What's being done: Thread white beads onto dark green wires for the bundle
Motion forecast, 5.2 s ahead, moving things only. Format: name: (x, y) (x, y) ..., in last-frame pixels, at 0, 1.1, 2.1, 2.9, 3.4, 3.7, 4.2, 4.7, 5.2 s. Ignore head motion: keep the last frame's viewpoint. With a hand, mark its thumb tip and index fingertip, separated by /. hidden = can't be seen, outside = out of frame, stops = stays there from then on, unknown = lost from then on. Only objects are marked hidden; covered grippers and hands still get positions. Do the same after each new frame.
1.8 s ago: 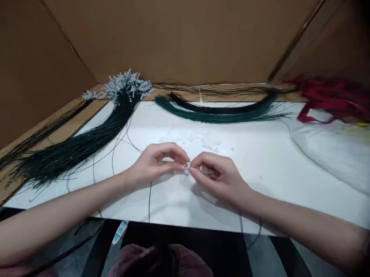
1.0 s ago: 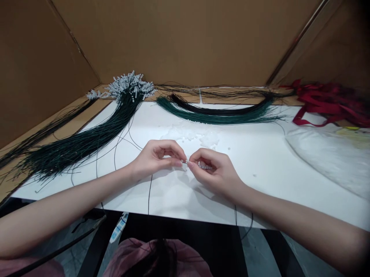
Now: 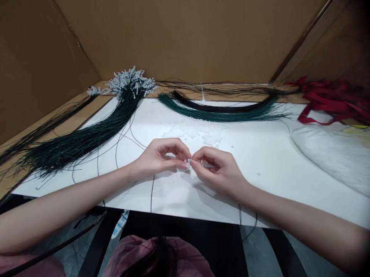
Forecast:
left hand: (191, 168)/(189, 160) (192, 165)/(191, 162) (193, 166)/(192, 153) stops
right hand: (193, 163)/(194, 168) (196, 167)/(196, 171) (196, 166)/(194, 169) (193, 164)/(192, 167) (193, 164)/(198, 163) (192, 164)/(197, 164) (192, 164)/(196, 165) (191, 163)/(195, 161) (195, 163)/(197, 167)

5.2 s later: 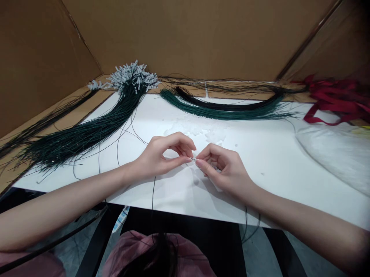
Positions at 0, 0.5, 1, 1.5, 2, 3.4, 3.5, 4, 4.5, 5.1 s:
left hand: (193, 162)/(194, 151) (193, 163)/(195, 153) (188, 160)/(193, 150) (186, 162)/(196, 159) (183, 165)/(197, 162) (184, 166)/(193, 158) (183, 166)/(192, 157) (188, 166)/(194, 152) (187, 150)/(191, 142) (196, 155)/(203, 146)
right hand: (197, 161)/(199, 165) (196, 161)/(197, 165) (197, 161)/(197, 164) (195, 162)/(193, 160) (196, 168)/(196, 169) (196, 169)/(195, 169) (196, 168)/(195, 169) (196, 166)/(194, 166) (195, 162)/(195, 163) (194, 162)/(195, 161)

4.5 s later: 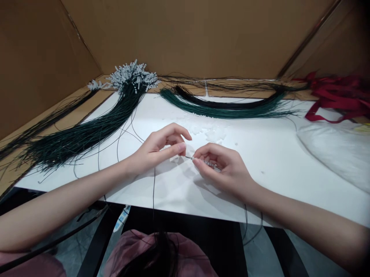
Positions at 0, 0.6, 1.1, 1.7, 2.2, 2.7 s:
dark green wire with white beads: (198, 160) (199, 160) (196, 160) (188, 154) (177, 164) (155, 165)
left hand: (187, 149)/(191, 141) (196, 154)/(202, 145) (194, 155)/(203, 147) (176, 142)/(181, 133) (163, 169)/(168, 163) (138, 167)/(141, 163)
right hand: (195, 161)/(195, 162) (194, 161)/(195, 160) (189, 169)/(201, 151) (197, 156)/(197, 166) (189, 164)/(197, 177) (167, 163)/(176, 179)

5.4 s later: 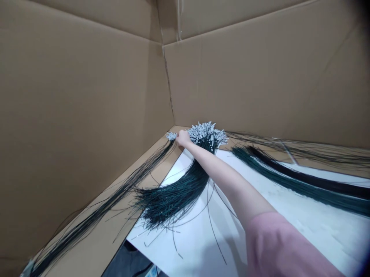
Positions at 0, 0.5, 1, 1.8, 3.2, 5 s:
pair of thin dark green wires: hidden hidden hidden hidden (304, 141) (293, 137)
right hand: (174, 139)/(177, 136) (173, 150)/(173, 148) (313, 147)/(303, 145) (291, 152)/(290, 153) (327, 150)/(330, 154) (307, 135)/(302, 132)

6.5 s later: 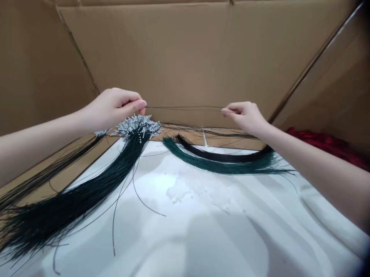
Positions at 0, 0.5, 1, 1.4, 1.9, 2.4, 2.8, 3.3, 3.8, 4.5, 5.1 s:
pair of thin dark green wires: (188, 107) (195, 101) hidden outside outside outside outside outside outside outside outside
left hand: (145, 106)/(142, 116) (77, 82)/(90, 98) unknown
right hand: (219, 110)/(222, 120) (265, 116)/(265, 126) (359, 113)/(341, 100) outside/(242, 178) (216, 262)/(202, 201) (206, 241)/(212, 242) (196, 257)/(199, 253) outside/(201, 273) (199, 258)/(196, 260) (200, 243)/(202, 244) (201, 241)/(200, 241)

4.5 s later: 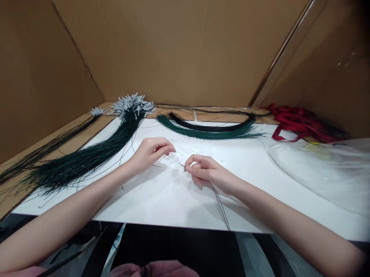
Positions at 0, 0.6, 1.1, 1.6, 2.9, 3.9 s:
pair of thin dark green wires: (216, 194) (218, 197) (220, 198) (220, 202) stops
small white bead: hidden (170, 159) (183, 163) (185, 162) stops
left hand: (174, 149)/(175, 155) (168, 158)/(167, 158) (183, 161)/(181, 161) (186, 161)/(183, 162) (187, 161)/(184, 163) (189, 163)/(185, 161)
right hand: (185, 169)/(187, 172) (185, 167)/(186, 171) (189, 164)/(190, 167) (190, 166)/(192, 170) (191, 164)/(193, 169) (191, 163)/(194, 169)

